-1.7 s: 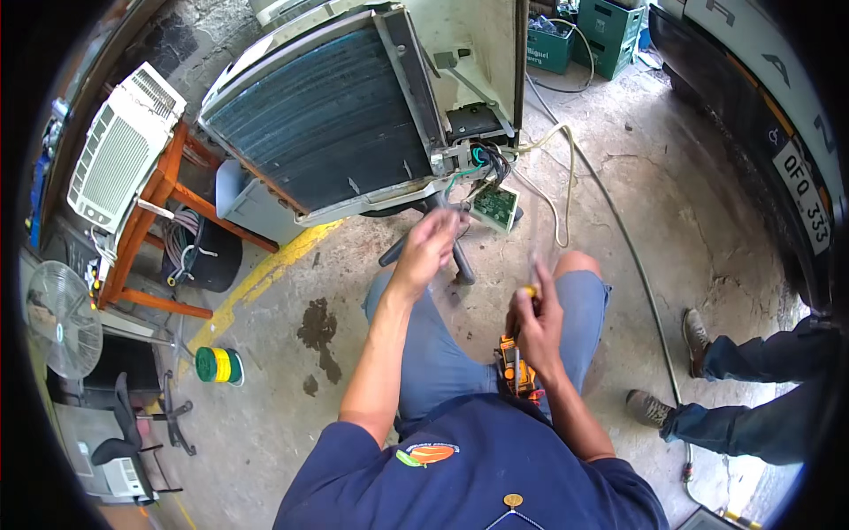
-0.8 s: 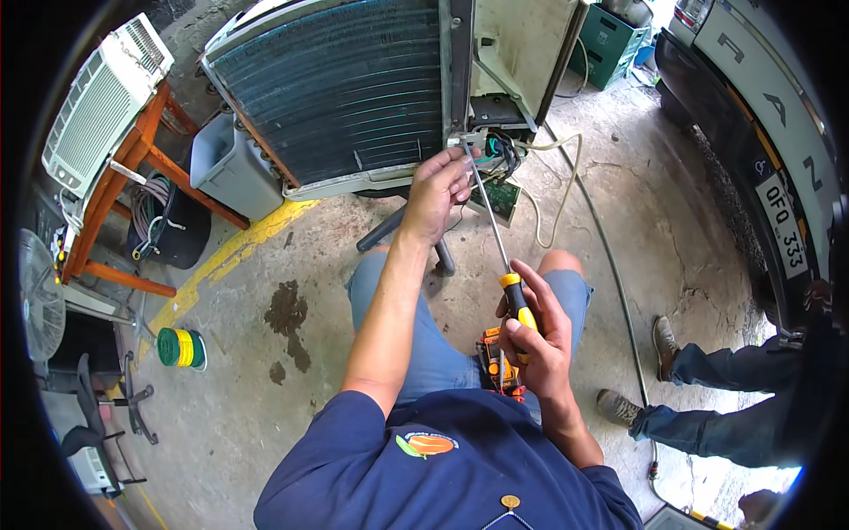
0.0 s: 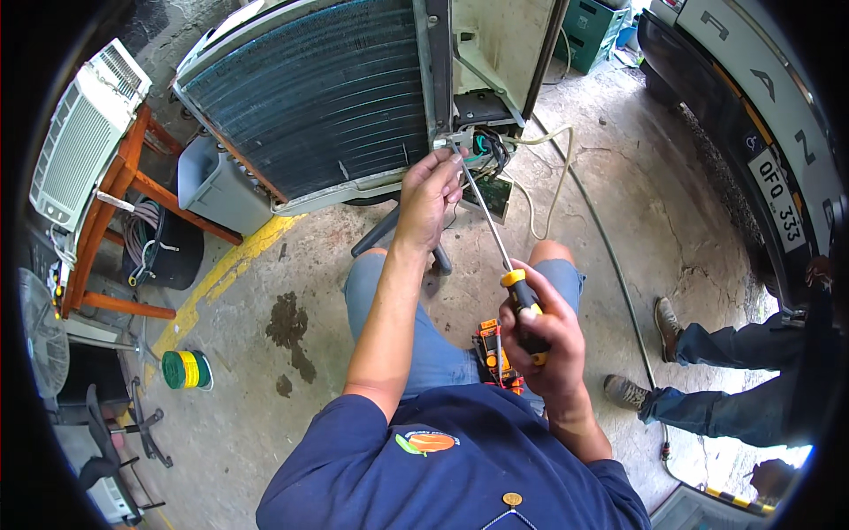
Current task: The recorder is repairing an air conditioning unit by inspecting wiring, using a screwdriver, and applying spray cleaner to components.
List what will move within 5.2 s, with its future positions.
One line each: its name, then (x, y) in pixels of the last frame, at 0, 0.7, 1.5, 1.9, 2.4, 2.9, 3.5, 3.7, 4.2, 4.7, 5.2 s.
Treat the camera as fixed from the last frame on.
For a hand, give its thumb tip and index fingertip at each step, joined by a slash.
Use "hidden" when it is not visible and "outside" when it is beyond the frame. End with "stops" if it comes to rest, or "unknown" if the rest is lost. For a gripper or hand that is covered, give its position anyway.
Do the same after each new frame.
yellow and black screwdriver: (512, 276) (510, 280) (520, 285) (525, 276) (517, 278) (520, 278) (524, 279) (523, 283) (543, 273) (542, 266) (529, 274)
left hand: (456, 162)/(466, 155) (472, 188)/(489, 211) (479, 185)/(494, 207) (479, 185)/(494, 202) (481, 191)/(496, 205) (491, 194)/(502, 206) (488, 192)/(500, 206) (486, 190)/(501, 204) (458, 148)/(467, 142) (466, 140)/(477, 138) (445, 142)/(455, 141)
right hand: (528, 316)/(510, 265) (518, 321)/(523, 264) (522, 343)/(529, 289) (522, 333)/(526, 284) (526, 346)/(534, 293) (526, 336)/(541, 291) (543, 321)/(546, 291) (549, 324)/(553, 292) (551, 325)/(555, 285) (558, 311)/(560, 272) (537, 321)/(553, 281)

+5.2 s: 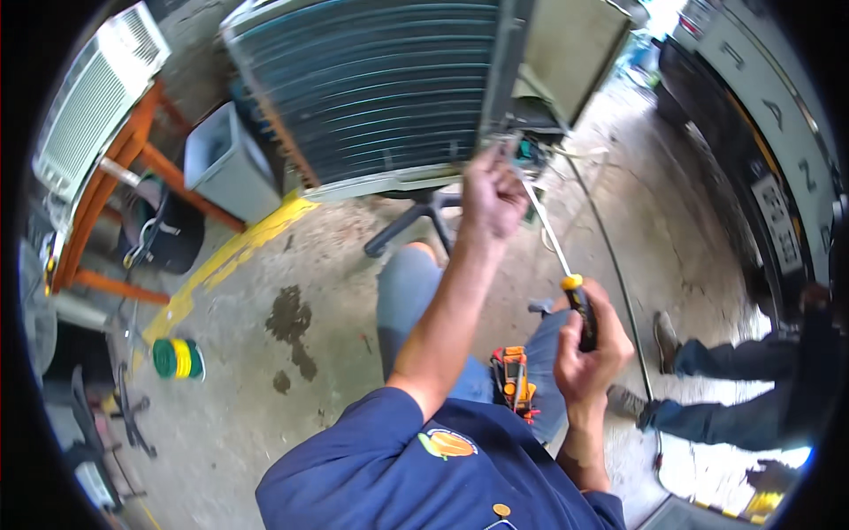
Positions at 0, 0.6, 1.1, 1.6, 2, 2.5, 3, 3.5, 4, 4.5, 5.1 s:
yellow and black screwdriver: (570, 280) (569, 331) (621, 312) (446, 236) outside outside outside outside outside outside outside
left hand: (493, 144)/(504, 144) (497, 226)/(503, 233) (451, 235)/(458, 244) (459, 248)/(457, 259) outside outside outside outside outside outside outside
right hand: (574, 326)/(594, 288) (574, 363)/(587, 345) (627, 305)/(673, 286) (533, 227)/(554, 190) (541, 172)/(569, 144) (502, 164)/(538, 153) (501, 147)/(543, 147) (501, 151)/(536, 151) (517, 202)/(552, 190) (513, 179)/(531, 170) (518, 178)/(525, 170)

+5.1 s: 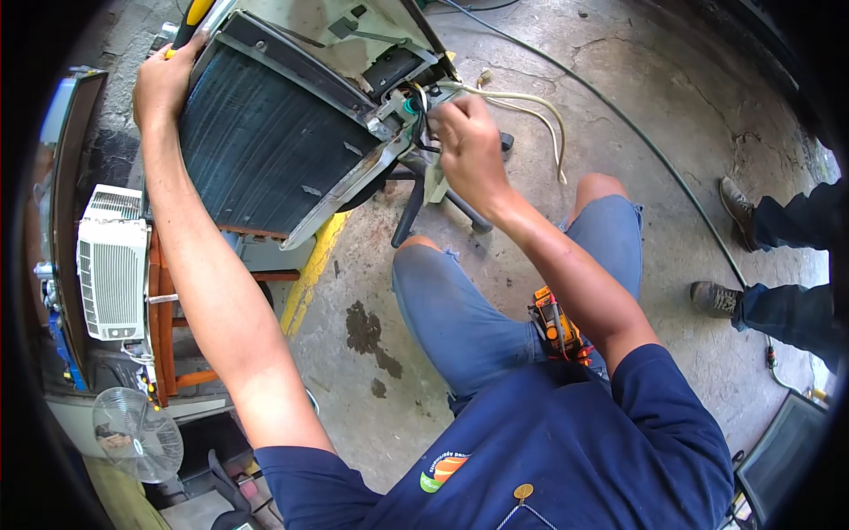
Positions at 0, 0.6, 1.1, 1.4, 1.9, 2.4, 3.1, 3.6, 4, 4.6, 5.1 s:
electrical control box with wiring: (411, 106) (411, 106) (420, 102) (420, 103) (428, 106) (434, 111) (449, 118) (456, 124) (440, 123) (444, 121) (449, 120)
left hand: (204, 34)/(181, 52) (204, 33)/(188, 52) (213, 19)/(198, 52) (207, 31)/(197, 62) (211, 25)/(198, 60) (208, 25)/(198, 56) (209, 31)/(198, 61) (206, 37)/(195, 67) (206, 39)/(192, 71) (208, 36)/(194, 67) (213, 32)/(201, 63)
right hand: (434, 128)/(435, 116) (438, 106)/(465, 105) (450, 93)/(448, 111) (455, 94)/(457, 118) (468, 101)/(475, 128) (488, 117)/(491, 141) (510, 144)/(506, 162) (519, 153)/(511, 165) (473, 107)/(504, 86) (465, 83)/(466, 100) (461, 99)/(483, 125)

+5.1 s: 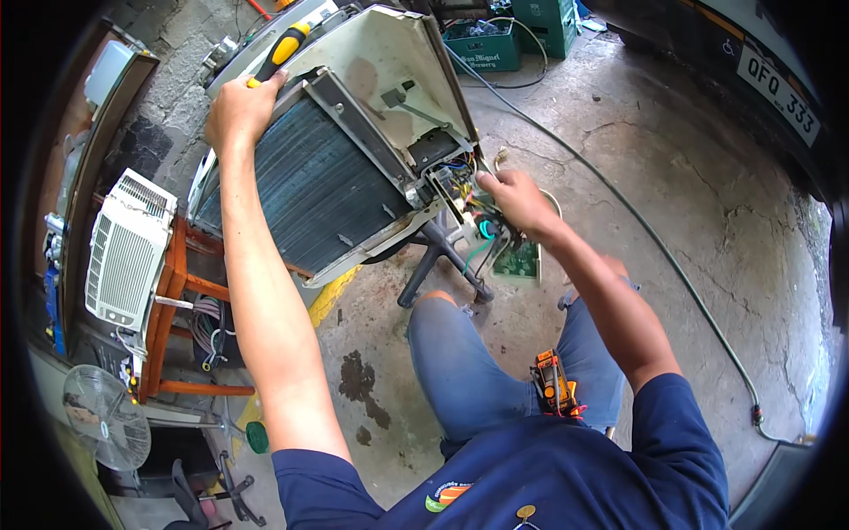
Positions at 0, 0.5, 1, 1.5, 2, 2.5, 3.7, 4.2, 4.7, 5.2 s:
yellow and black screwdriver: (256, 81) (256, 79) (255, 77) (255, 76) (251, 76) (241, 80) (242, 82) (244, 80) (249, 74) (517, 270)
electrical control box with wiring: (470, 199) (476, 209) (475, 199) (500, 199) (522, 203) (495, 249) (490, 246) (484, 235) (475, 228) (475, 228)
left hand: (283, 72)/(263, 96) (284, 66)/(265, 98) (281, 66)/(265, 95) (285, 63)/(265, 96) (284, 62)/(265, 92) (279, 64)/(258, 95) (280, 69)/(256, 90) (284, 70)/(260, 89) (272, 67)/(248, 92) (530, 284)/(518, 292)
right hand: (482, 181)/(497, 206) (501, 182)/(515, 211) (507, 183)/(518, 210) (534, 164)/(544, 189) (531, 176)/(559, 187) (515, 247)/(530, 254) (507, 257)/(520, 252) (505, 262)/(501, 249) (533, 257)/(528, 257) (535, 243)/(517, 213)

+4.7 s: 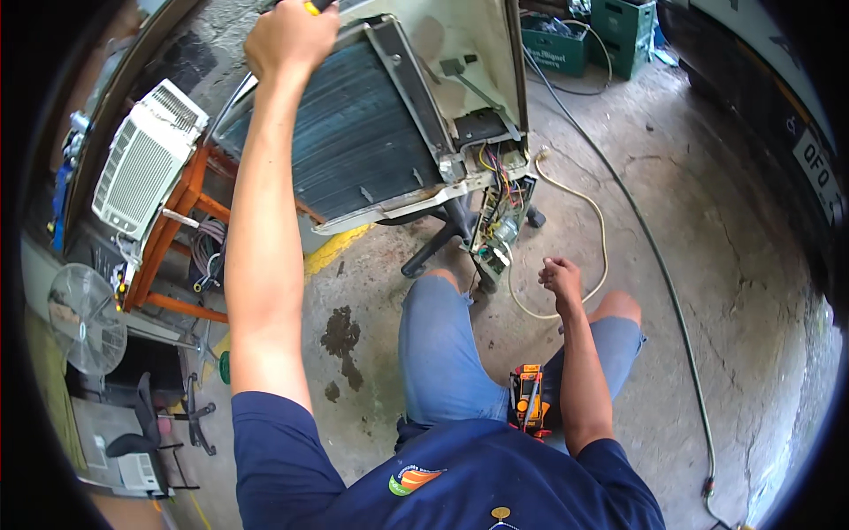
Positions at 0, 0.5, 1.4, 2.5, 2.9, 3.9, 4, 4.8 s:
yellow and black screwdriver: (313, 7) (530, 271) (549, 289) (434, 331) (411, 336) (523, 316) (537, 321) (560, 329)
small white plastic tray: hidden hidden hidden (133, 261) (132, 261) (351, 322) (369, 327) (390, 332)
left hand: (339, 5)/(308, 24) (540, 289)/(526, 293) (352, 369)/(356, 373) (132, 273)/(127, 272) (131, 273)/(131, 276) (362, 347)/(360, 346) (381, 350)/(378, 348) (384, 340)/(384, 339)
right hand: (548, 262)/(542, 261) (558, 250)/(547, 215) (576, 251)/(569, 253) (463, 301)/(466, 293) (444, 307)/(446, 304) (545, 292)/(544, 292) (560, 295)/(560, 297) (590, 300)/(588, 302)

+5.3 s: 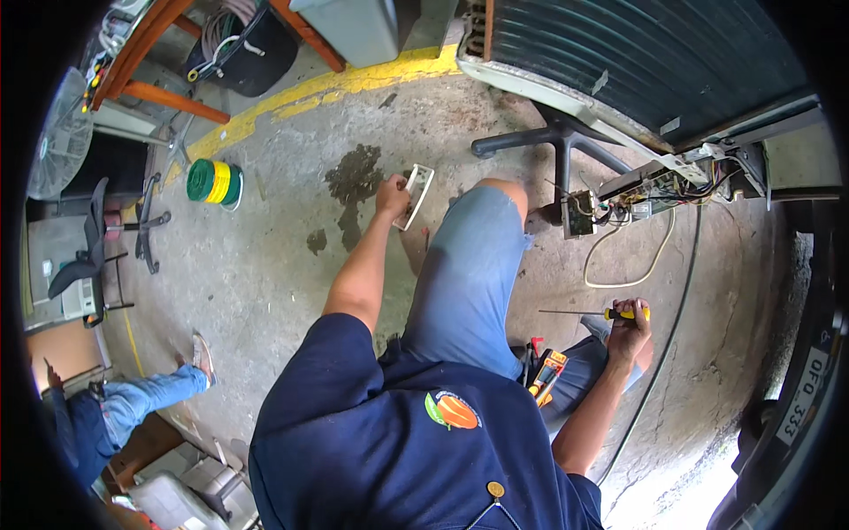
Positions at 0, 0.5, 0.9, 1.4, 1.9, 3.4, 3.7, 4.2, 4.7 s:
yellow and black screwdriver: (606, 314) (640, 308) (641, 298) (657, 276) (743, 107) stops
electrical control box with wiring: (639, 193) (639, 193) (639, 193) (639, 193) (639, 193) (660, 214) (639, 215) (632, 222) (638, 226)
left hand: (404, 187)/(406, 182) (522, 218)/(527, 208) (552, 301)/(546, 300) (559, 311)/(549, 326) (736, 212)/(738, 229) (639, 195)/(643, 190) (625, 210)/(623, 194) (626, 211)/(620, 195) (629, 219)/(626, 204)
right hand: (636, 304)/(635, 302) (677, 310)/(699, 294) (672, 328)/(691, 301) (670, 310)/(691, 272) (622, 339)/(628, 316) (659, 240)/(658, 227) (653, 233)/(647, 217) (648, 236)/(637, 220) (651, 241)/(643, 223)

